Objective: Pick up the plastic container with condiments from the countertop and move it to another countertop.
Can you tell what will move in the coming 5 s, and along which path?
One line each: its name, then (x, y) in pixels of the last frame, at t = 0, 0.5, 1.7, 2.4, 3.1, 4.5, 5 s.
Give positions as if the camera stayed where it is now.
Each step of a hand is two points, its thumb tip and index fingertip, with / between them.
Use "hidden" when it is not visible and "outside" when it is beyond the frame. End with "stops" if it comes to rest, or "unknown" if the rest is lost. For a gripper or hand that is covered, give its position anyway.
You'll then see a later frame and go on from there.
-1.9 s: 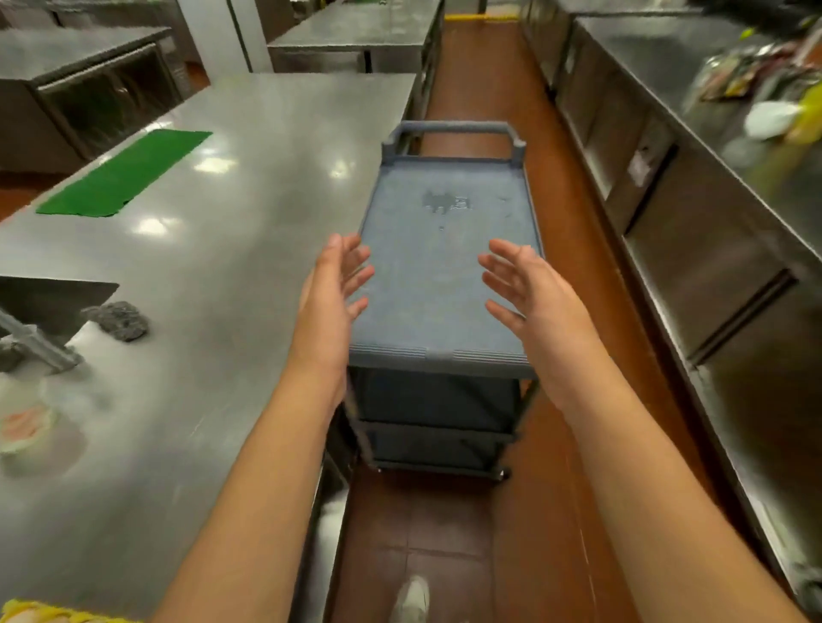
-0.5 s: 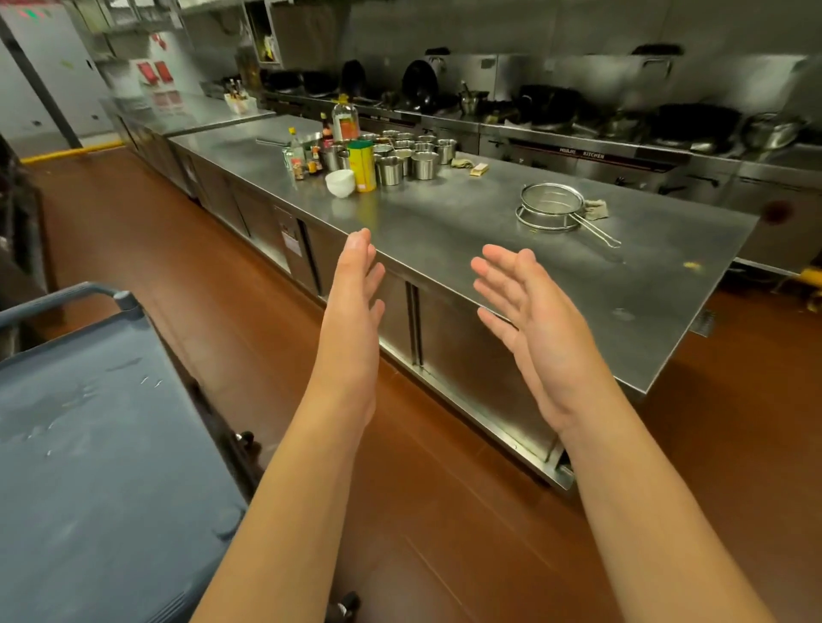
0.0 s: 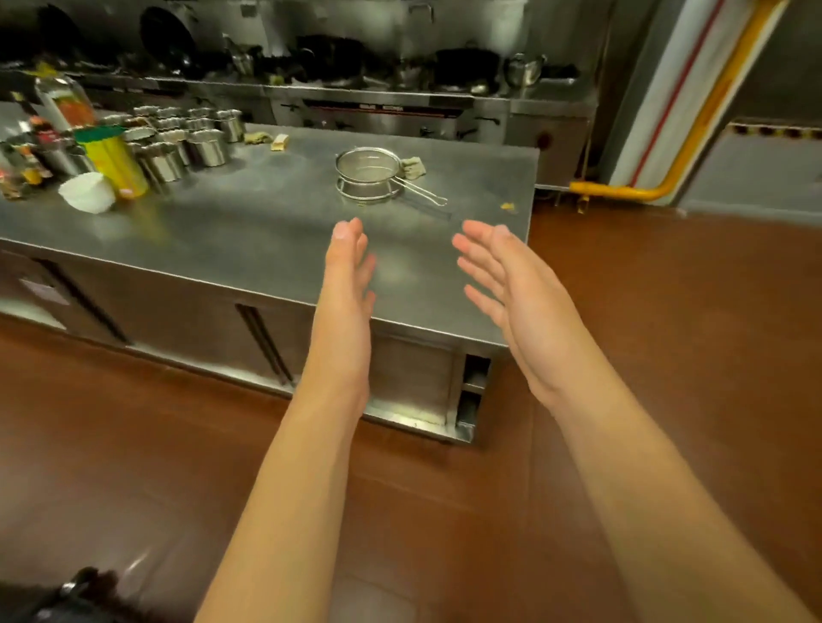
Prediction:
left hand: (341, 226)/(358, 213) (624, 155)/(622, 156) (748, 80)/(746, 92) (735, 47)/(715, 57) (700, 37)/(693, 46) (607, 17)/(600, 24) (572, 11)/(556, 22)
right hand: (495, 230)/(463, 220) (740, 181)/(702, 173) outside/(802, 111) (780, 66)/(758, 68) (747, 47)/(731, 53) (645, 19)/(635, 19) (590, 17)/(581, 19)

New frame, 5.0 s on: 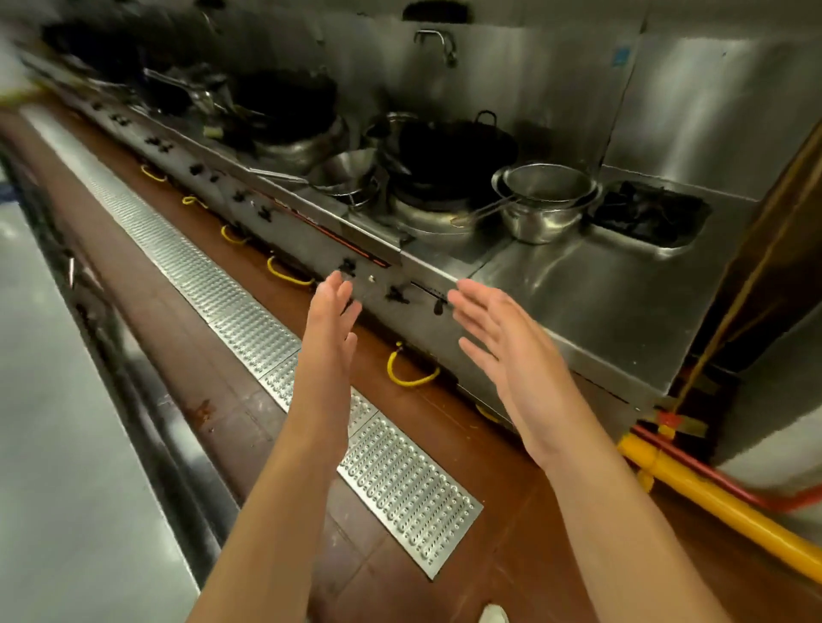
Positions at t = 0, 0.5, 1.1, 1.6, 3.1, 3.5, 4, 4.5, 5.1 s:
left hand: (331, 282)/(343, 264) (141, 233)/(161, 229) (60, 190)/(85, 197) (31, 139)/(41, 151) outside outside outside outside outside
right hand: (489, 290)/(458, 275) (276, 204)/(252, 208) (169, 165)/(153, 169) (119, 138)/(100, 140) (47, 92)/(36, 96) (21, 91)/(11, 96) (11, 76)/(2, 80) (12, 65)/(5, 70) outside

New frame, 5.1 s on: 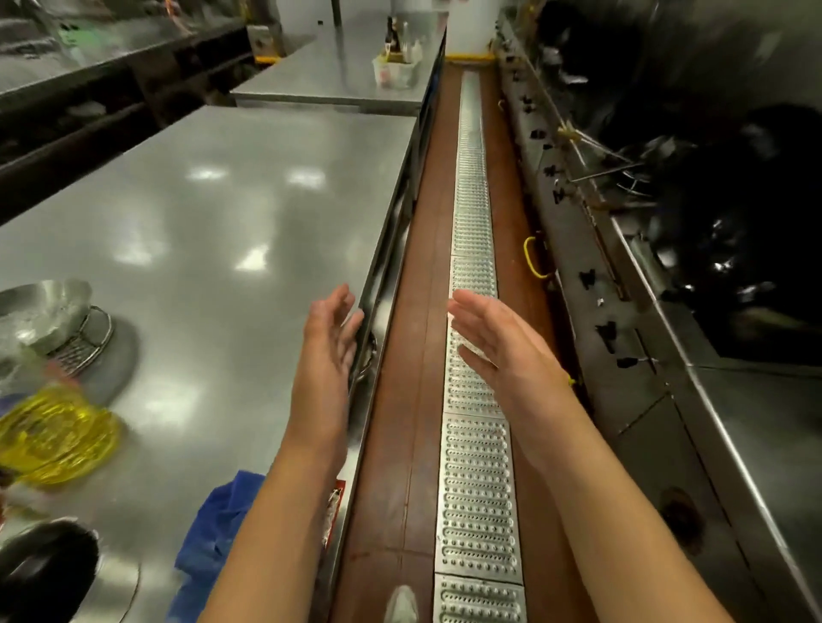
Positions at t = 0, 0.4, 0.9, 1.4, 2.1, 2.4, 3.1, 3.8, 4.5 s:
left hand: (317, 302)/(348, 281) (401, 173)/(418, 173) (440, 111)/(441, 119) (398, 92)/(406, 97) (445, 41)/(450, 47) (442, 35)/(445, 40) (438, 12)/(440, 20) (460, 6)/(460, 13) (441, 1)/(442, 7)
right hand: (482, 300)/(452, 288) (513, 200)/(489, 194) (521, 129)/(503, 129) (470, 91)/(457, 93) (495, 52)/(486, 51) (484, 47)/(474, 48) (467, 23)/(459, 23) (480, 12)/(473, 13) (467, 4)/(461, 5)

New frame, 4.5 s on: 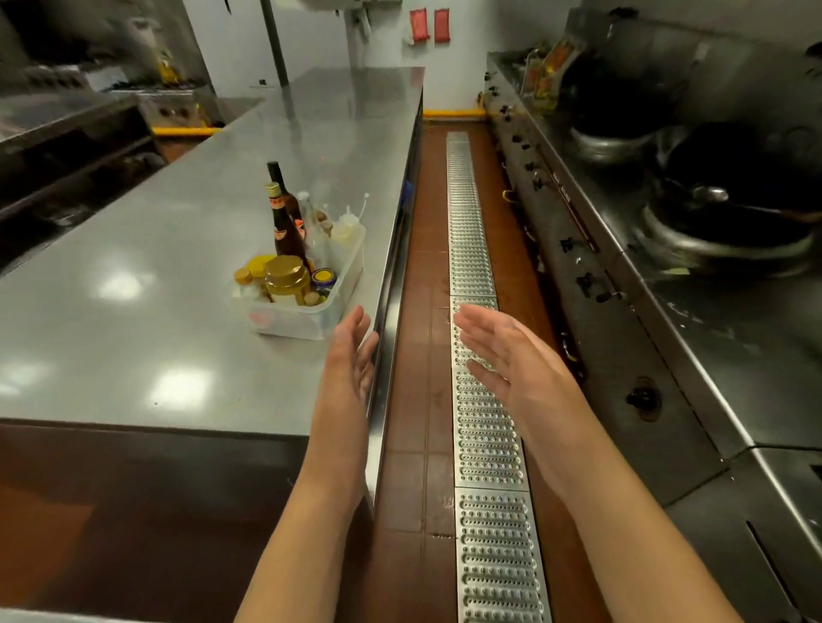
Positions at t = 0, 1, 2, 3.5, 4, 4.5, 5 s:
clear plastic container of condiment bottles: (304, 283) (304, 283) (304, 283) (313, 281) (315, 291) (312, 321) (310, 321)
left hand: (344, 328)/(364, 297) (300, 210)/(303, 210) (237, 210)/(239, 208) (254, 294)/(266, 302) (257, 311)/(271, 321) (257, 356)/(275, 364) (258, 362)/(276, 368)
right hand: (495, 319)/(461, 303) (389, 179)/(371, 185) (299, 161)/(304, 167) (316, 219)/(322, 228) (312, 227)/(320, 234) (298, 251)/(307, 257) (295, 254)/(299, 263)

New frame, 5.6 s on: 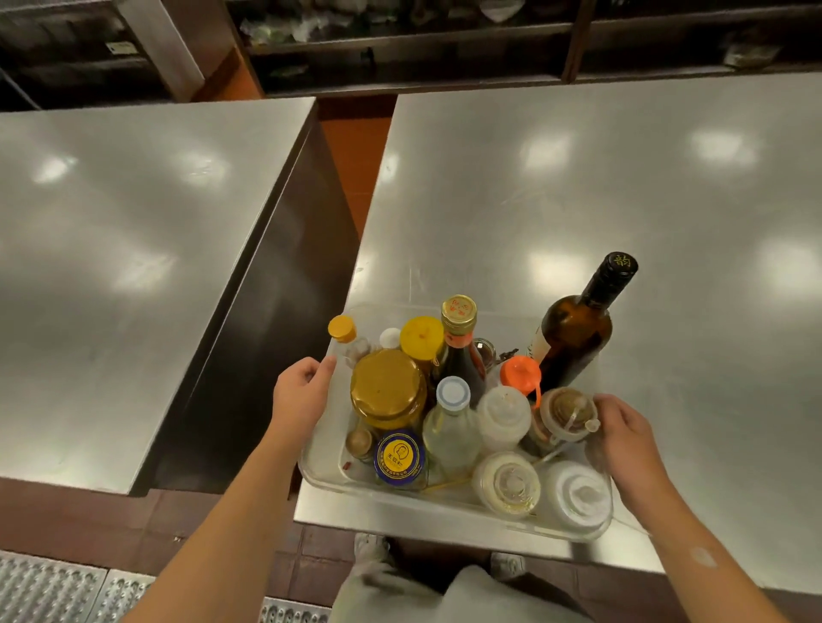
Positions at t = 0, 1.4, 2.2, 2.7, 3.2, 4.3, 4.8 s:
clear plastic container of condiment bottles: (457, 424) (389, 373) (396, 345) (425, 304) (425, 300) (418, 162) (417, 132)
left hand: (331, 354)/(334, 376) (371, 259)/(353, 277) (409, 236)/(386, 247) (453, 203)/(431, 211) (455, 201)/(434, 212) (439, 92)/(421, 108) (437, 64)/(419, 82)
right hand: (597, 402)/(582, 419) (493, 464)/(470, 479) (456, 455)/(439, 469) (451, 395)/(438, 399) (451, 392)/(434, 398) (455, 214)/(439, 217) (458, 179)/(443, 180)

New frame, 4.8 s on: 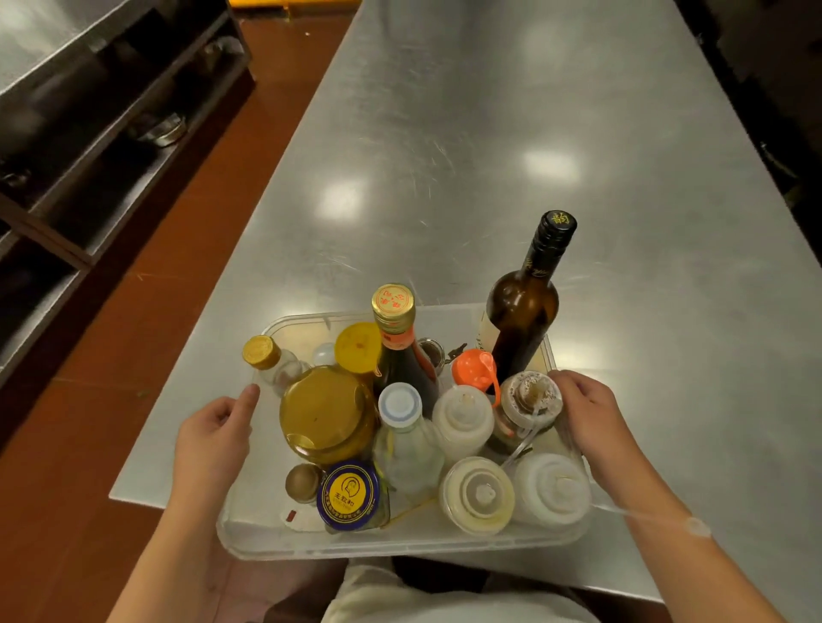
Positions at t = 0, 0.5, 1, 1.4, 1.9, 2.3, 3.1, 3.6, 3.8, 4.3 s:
clear plastic container of condiment bottles: (405, 434) (257, 400) (192, 411) (47, 422) outside outside outside outside outside outside
left hand: (253, 379)/(255, 423) (109, 346)/(119, 387) outside/(27, 434) outside outside outside outside outside outside unknown
right hand: (547, 373)/(533, 397) (398, 348)/(379, 371) (321, 325)/(316, 348) (181, 315)/(151, 330) outside outside outside outside outside outside

